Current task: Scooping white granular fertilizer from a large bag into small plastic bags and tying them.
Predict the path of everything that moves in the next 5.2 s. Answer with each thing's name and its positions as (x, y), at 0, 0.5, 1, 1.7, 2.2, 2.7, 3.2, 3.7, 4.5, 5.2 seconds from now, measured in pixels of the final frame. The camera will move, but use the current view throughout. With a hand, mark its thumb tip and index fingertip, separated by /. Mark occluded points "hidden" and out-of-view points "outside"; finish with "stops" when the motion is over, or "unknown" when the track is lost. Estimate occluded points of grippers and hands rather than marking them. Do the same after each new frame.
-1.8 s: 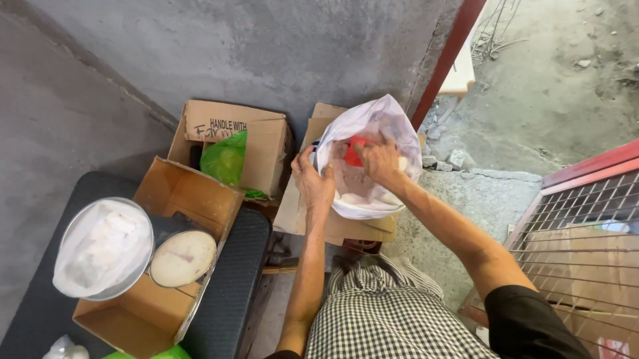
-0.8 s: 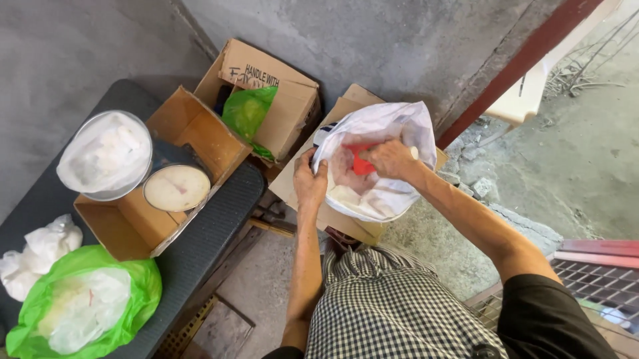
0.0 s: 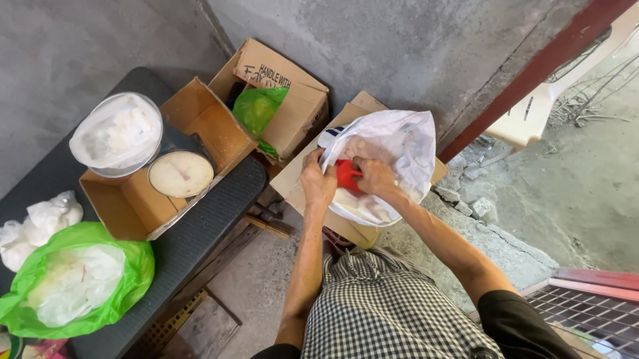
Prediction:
red plastic scoop: (348, 175) (371, 181) (386, 182) (398, 183) (412, 174) (407, 175) (292, 206) (206, 191) (133, 142) (99, 150)
small clear plastic bag of white fertilizer: (117, 133) (117, 133) (117, 133) (117, 133) (117, 133) (117, 133) (117, 133) (117, 133) (117, 133) (130, 154)
left hand: (331, 166)/(323, 150) (328, 165)/(323, 145) (322, 170)/(318, 151) (330, 168)/(323, 148) (353, 182)/(351, 165) (321, 208)/(308, 193) (249, 260)/(236, 251) (207, 247)/(194, 238) (95, 181)/(76, 178) (102, 158)/(94, 151)
right hand: (355, 180)/(356, 168) (381, 190)/(388, 182) (400, 192)/(408, 185) (418, 193)/(425, 188) (430, 184)/(438, 178) (428, 186)/(435, 180) (309, 204)/(314, 197) (225, 188)/(228, 181) (142, 138)/(139, 124) (104, 154)/(92, 132)

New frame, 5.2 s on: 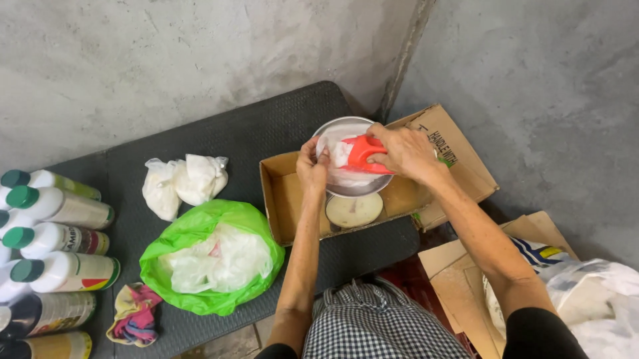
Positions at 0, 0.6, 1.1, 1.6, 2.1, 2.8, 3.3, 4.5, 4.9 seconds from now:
red plastic scoop: (365, 155) (366, 150) (351, 154) (362, 145) (363, 152) (494, 217) outside (529, 280) (535, 273)
small clear plastic bag of white fertilizer: (341, 156) (345, 156) (339, 160) (342, 155) (342, 156) (369, 135) stops
left hand: (326, 150)/(320, 138) (326, 149)/(320, 139) (323, 148)/(318, 136) (321, 149)/(316, 137) (326, 153)/(318, 137) (404, 194)/(393, 173) (518, 295)/(523, 276) (545, 280)/(542, 253) (562, 275)/(562, 254)
right hand: (368, 161)/(370, 136) (376, 154)/(366, 141) (362, 158)/(350, 142) (372, 155)/(365, 134) (373, 165)/(374, 139) (513, 243)/(539, 236) outside (541, 289)/(540, 285) (544, 283)/(550, 277)

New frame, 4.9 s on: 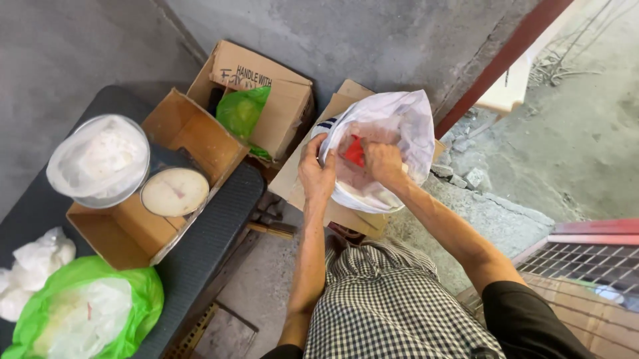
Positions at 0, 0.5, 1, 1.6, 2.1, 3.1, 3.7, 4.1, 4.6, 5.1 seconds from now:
red plastic scoop: (354, 152) (342, 150) (358, 117) (347, 144) (352, 147) (379, 139) (379, 135) (369, 134) (388, 135) (397, 123)
left hand: (333, 151)/(323, 135) (329, 144)/(319, 127) (333, 141)/(319, 124) (331, 143)/(319, 126) (335, 144)/(325, 128) (338, 146)/(333, 127) (325, 142)/(319, 127) (328, 141)/(320, 129) (322, 147)/(313, 134) (349, 150)/(336, 144)
right hand: (365, 155)/(367, 147) (343, 164)/(350, 147) (369, 121)/(368, 120) (358, 148)/(354, 139) (358, 152)/(360, 143) (396, 151)/(403, 142) (395, 147)/(401, 138) (384, 143)/(390, 133) (407, 145)/(415, 137) (418, 132)/(427, 124)

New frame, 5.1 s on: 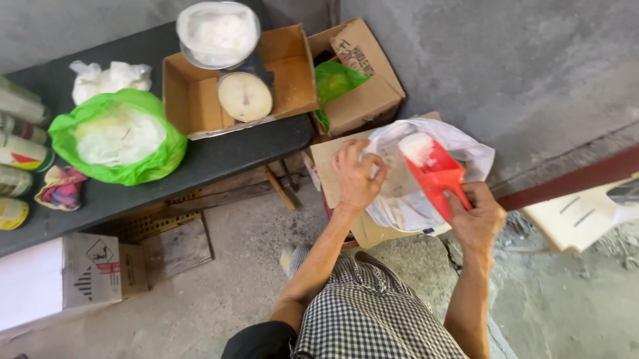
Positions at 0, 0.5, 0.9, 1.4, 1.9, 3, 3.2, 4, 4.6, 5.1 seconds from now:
red plastic scoop: (435, 174) (424, 171) (341, 157) (255, 162) (247, 122) (188, 48) (189, 44) (165, 31) (174, 36) (223, 44)
small clear plastic bag of white fertilizer: (218, 33) (218, 33) (218, 33) (218, 33) (218, 33) (195, 55) (201, 62) (198, 65) (199, 60) (200, 46)
left hand: (383, 169)/(376, 156) (357, 179)/(361, 163) (299, 183)/(297, 166) (220, 184)/(205, 166) (216, 143)/(206, 128) (180, 59)/(164, 44) (180, 60)/(169, 46) (177, 61)/(167, 45) (176, 60)/(168, 45) (183, 62)/(161, 40)
right hand: (447, 192)/(459, 191) (433, 188)/(446, 188) (359, 174)/(370, 171) (273, 172)/(282, 164) (264, 132)/(272, 123) (202, 52)/(199, 40) (203, 47)/(198, 38) (183, 35)/(178, 30) (187, 42)/(182, 31) (236, 56)/(243, 47)

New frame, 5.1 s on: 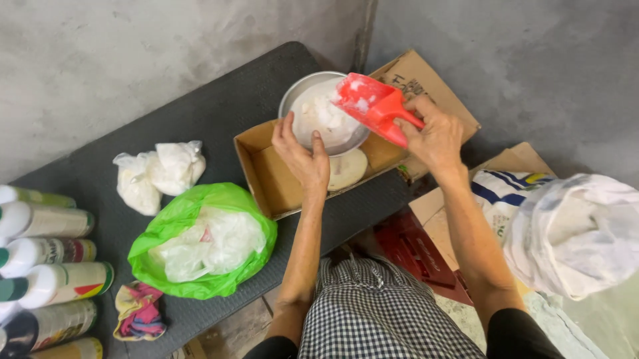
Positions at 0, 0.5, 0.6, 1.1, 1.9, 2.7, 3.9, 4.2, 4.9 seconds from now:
red plastic scoop: (374, 107) (568, 161) (616, 196) (549, 219) (566, 237) stops
left hand: (316, 134)/(291, 114) (448, 163)/(448, 151) (489, 177)/(492, 171) (565, 194)/(564, 190) (622, 196)/(619, 173) outside/(631, 177) (464, 194)/(464, 181) (370, 184)/(364, 172) (287, 170)/(273, 159)
right hand: (397, 120)/(407, 108) (605, 186)/(623, 181) outside (580, 203)/(587, 192) (617, 180)/(583, 167) outside (508, 186)/(510, 172) (416, 158)/(413, 145) (343, 119)/(350, 112)

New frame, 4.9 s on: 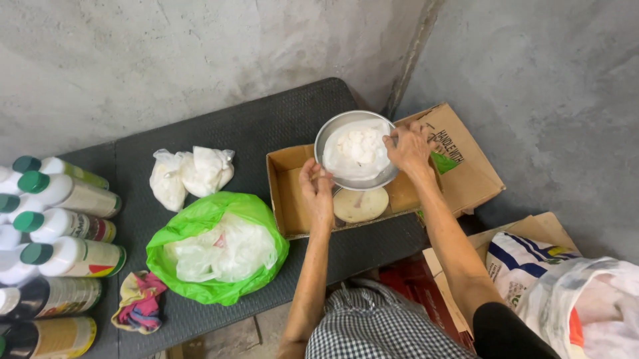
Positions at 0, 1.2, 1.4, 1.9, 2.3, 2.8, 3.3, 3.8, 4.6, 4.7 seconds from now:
small clear plastic bag of white fertilizer: (356, 150) (372, 125) (370, 128) (370, 113) (372, 94) (368, 82) (364, 78) (370, 78) (373, 111) (378, 115)
left hand: (323, 173)/(313, 160) (330, 119)/(328, 109) (323, 120)/(320, 110) (313, 67)/(306, 53) (303, 37)/(296, 22) outside (272, 4)/outside (299, 45)/outside (366, 88)/(377, 85) (367, 87)/(377, 79)
right hand: (385, 141)/(393, 136) (403, 86)/(407, 84) (403, 91)/(407, 89) (424, 41)/(431, 32) outside outside outside outside (402, 118)/(408, 74) (395, 149)/(401, 105)

